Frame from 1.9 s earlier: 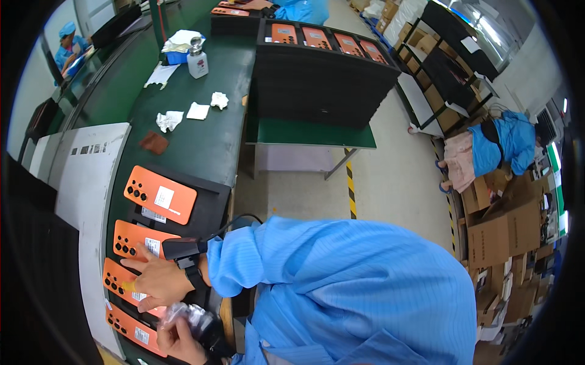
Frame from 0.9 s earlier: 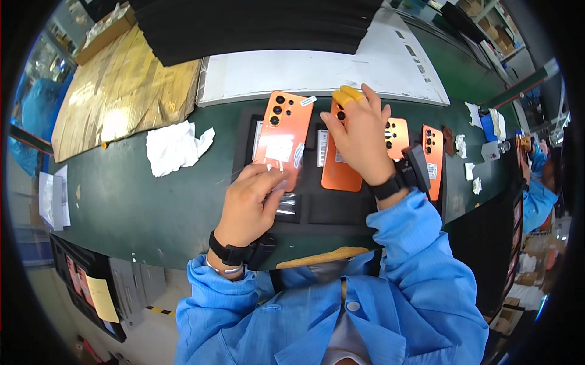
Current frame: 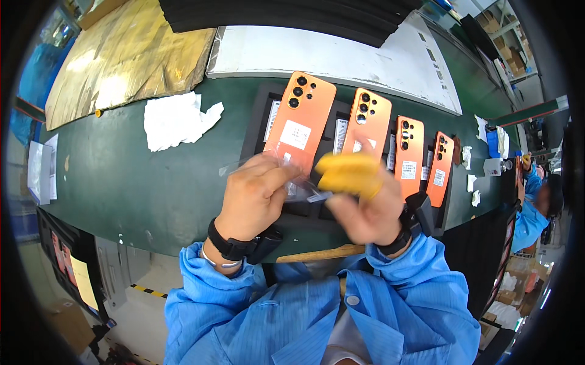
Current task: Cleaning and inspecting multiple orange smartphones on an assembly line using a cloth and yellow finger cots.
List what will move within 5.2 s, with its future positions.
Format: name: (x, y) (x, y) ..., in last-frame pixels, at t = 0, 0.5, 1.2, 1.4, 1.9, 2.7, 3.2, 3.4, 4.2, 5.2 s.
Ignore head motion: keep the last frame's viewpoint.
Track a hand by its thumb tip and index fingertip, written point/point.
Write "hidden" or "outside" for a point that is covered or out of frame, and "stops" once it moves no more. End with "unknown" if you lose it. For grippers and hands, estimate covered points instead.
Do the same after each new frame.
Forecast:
black foam tray with four orange phones: (364, 155) (364, 155) (364, 155) (364, 155) (364, 155) (351, 172) (343, 169) (342, 169) (348, 183) (353, 174)
clear plastic protective film: (297, 187) (276, 183) (116, 226) (130, 213) (115, 222) stops
left hand: (284, 182)/(297, 171) (248, 166)/(256, 154) (111, 215)/(96, 212) (121, 205)/(102, 192) (66, 241)/(59, 219) (319, 236)/(324, 205) (299, 244)/(314, 204) (291, 244)/(315, 202) (306, 253)/(329, 208) (293, 183)/(279, 145)
right hand: (329, 196)/(327, 176) (304, 152)/(297, 127) (320, 152)/(313, 126) (319, 150)/(314, 125) (316, 151)/(308, 126) (432, 215)/(441, 204) (430, 226)/(432, 215) (429, 230)/(430, 219) (436, 231)/(434, 219) (438, 219)/(447, 206)

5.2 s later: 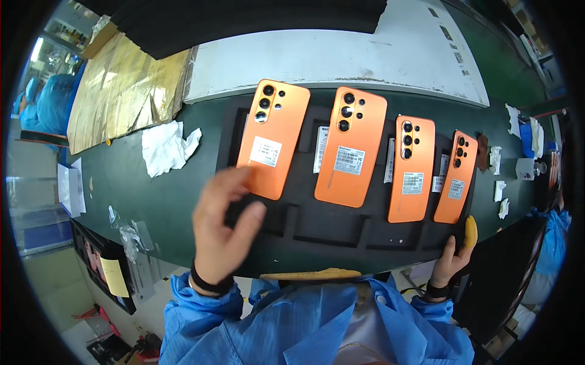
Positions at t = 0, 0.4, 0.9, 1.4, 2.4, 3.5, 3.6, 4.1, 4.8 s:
black foam tray with four orange phones: (367, 178) (371, 166) (367, 174) (371, 171) (365, 187) (361, 177) stops
small white wiping cloth: (504, 208) (504, 208) (504, 208) (504, 208) (504, 208) (504, 205) (502, 200) (512, 176) (250, 165)
left hand: (263, 210)/(247, 172) (238, 171)/(227, 154) (231, 184)/(222, 161) (228, 187)/(216, 162) (213, 175)/(206, 164) (215, 166)/(204, 167) (215, 168)/(203, 169) (246, 174)/(223, 170) (248, 169)/(256, 168)
right hand: (456, 237)/(468, 221) (471, 207)/(474, 200) (480, 218)/(482, 211) (479, 216)/(481, 209) (460, 198)/(464, 195) (500, 202)/(507, 207) (498, 200)/(504, 205) (514, 181)/(515, 172) (272, 180)/(260, 175)

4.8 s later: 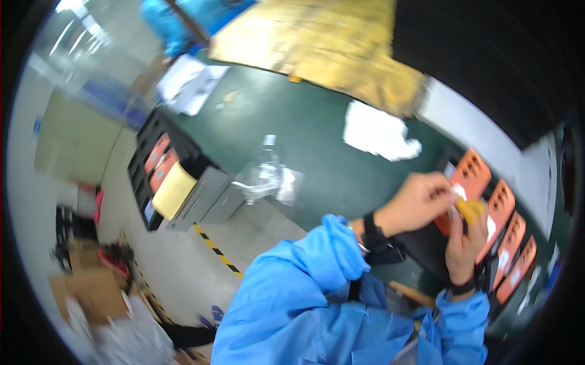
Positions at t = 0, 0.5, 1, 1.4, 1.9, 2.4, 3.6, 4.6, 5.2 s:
small white wiping cloth: (457, 194) (443, 220) (442, 238) (448, 266) (425, 284) (437, 287) (458, 168) (471, 160) (472, 174)
left hand: (453, 196)/(452, 199) (437, 221)/(434, 218) (435, 254)/(425, 246) (439, 267)/(434, 263) (411, 261)/(415, 262) (427, 276)/(430, 259) (436, 275)/(448, 241) (436, 271)/(442, 242) (434, 269)/(441, 239)
right hand: (458, 212)/(458, 204) (452, 204)/(449, 190) (442, 234)/(437, 230) (448, 270)/(446, 259) (448, 274)/(440, 270) (456, 283)/(446, 265) (460, 191)/(459, 175) (473, 174)/(472, 164) (472, 191)/(474, 177)

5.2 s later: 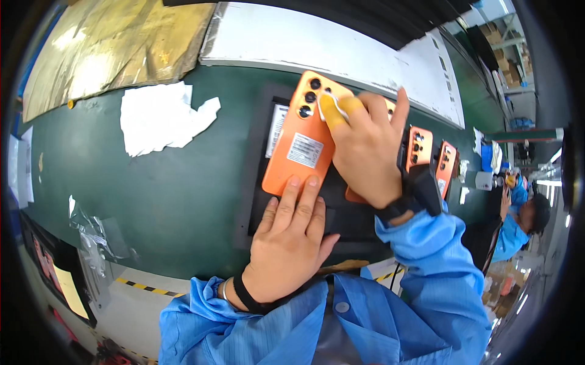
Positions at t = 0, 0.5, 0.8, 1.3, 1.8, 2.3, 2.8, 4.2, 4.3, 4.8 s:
small white wiping cloth: (327, 102) (390, 142) (378, 134) (379, 110) (386, 108) (387, 130) (436, 161) hidden hidden (422, 142)
left hand: (330, 237)/(318, 202) (328, 235)/(325, 199) (354, 253)/(365, 213) (347, 255)/(357, 218) (347, 255)/(356, 218) (347, 252)/(356, 216) (344, 250)/(364, 214) (368, 246)/(386, 216) (369, 247)/(387, 217) (376, 250)/(390, 222)
right hand: (336, 124)/(332, 105) (391, 156)/(382, 136) (383, 151)/(376, 133) (379, 137)/(378, 122) (387, 127)/(384, 107) (384, 144)/(383, 131) (422, 172)/(424, 155) (387, 153)/(389, 151) (388, 155)/(390, 151) (414, 153)/(417, 138)

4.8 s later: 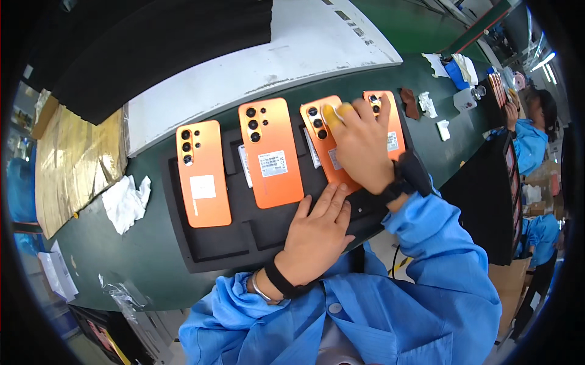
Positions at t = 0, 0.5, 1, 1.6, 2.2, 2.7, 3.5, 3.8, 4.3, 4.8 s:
black foam tray with four orange phones: (297, 181) (297, 181) (297, 181) (297, 181) (297, 181) (297, 181) (305, 179) (305, 171) (324, 133) (364, 82)
small white wiping cloth: (330, 111) (335, 134) (379, 120) (379, 101) (384, 113) (445, 139) (442, 148) stops
right hand: (335, 126)/(330, 110) (341, 152)/(335, 135) (385, 134)/(378, 120) (386, 118)/(380, 102) (387, 131)/(386, 114) (445, 149)/(448, 139) (404, 175)/(411, 170) (408, 170)/(414, 163) (418, 102)/(423, 97) (399, 86)/(412, 73)

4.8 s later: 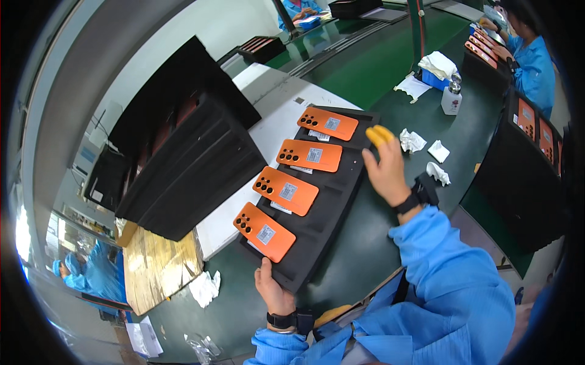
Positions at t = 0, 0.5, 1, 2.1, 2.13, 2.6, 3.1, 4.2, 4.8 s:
black foam tray with four orange phones: (302, 187) (343, 125) (362, 78) (399, 53) stops
black foam tray with four orange phones: hidden hidden hidden (162, 142) (162, 143) (165, 148) (187, 187) (313, 260) (311, 264)
left hand: (262, 260)/(268, 258) (289, 192)/(292, 211) (307, 129)/(290, 117) (161, 183)/(141, 159) (162, 182)/(142, 159) (154, 183)/(146, 169) (172, 236)/(166, 229) (284, 299)/(266, 289) (243, 283)/(230, 268)
right hand: (366, 151)/(371, 131) (351, 173)/(352, 155) (338, 179)/(338, 170) (350, 169)/(349, 164) (350, 168)/(349, 164) (353, 166)/(353, 165) (352, 168)/(351, 166) (393, 220)/(397, 205) (312, 308)/(309, 276)

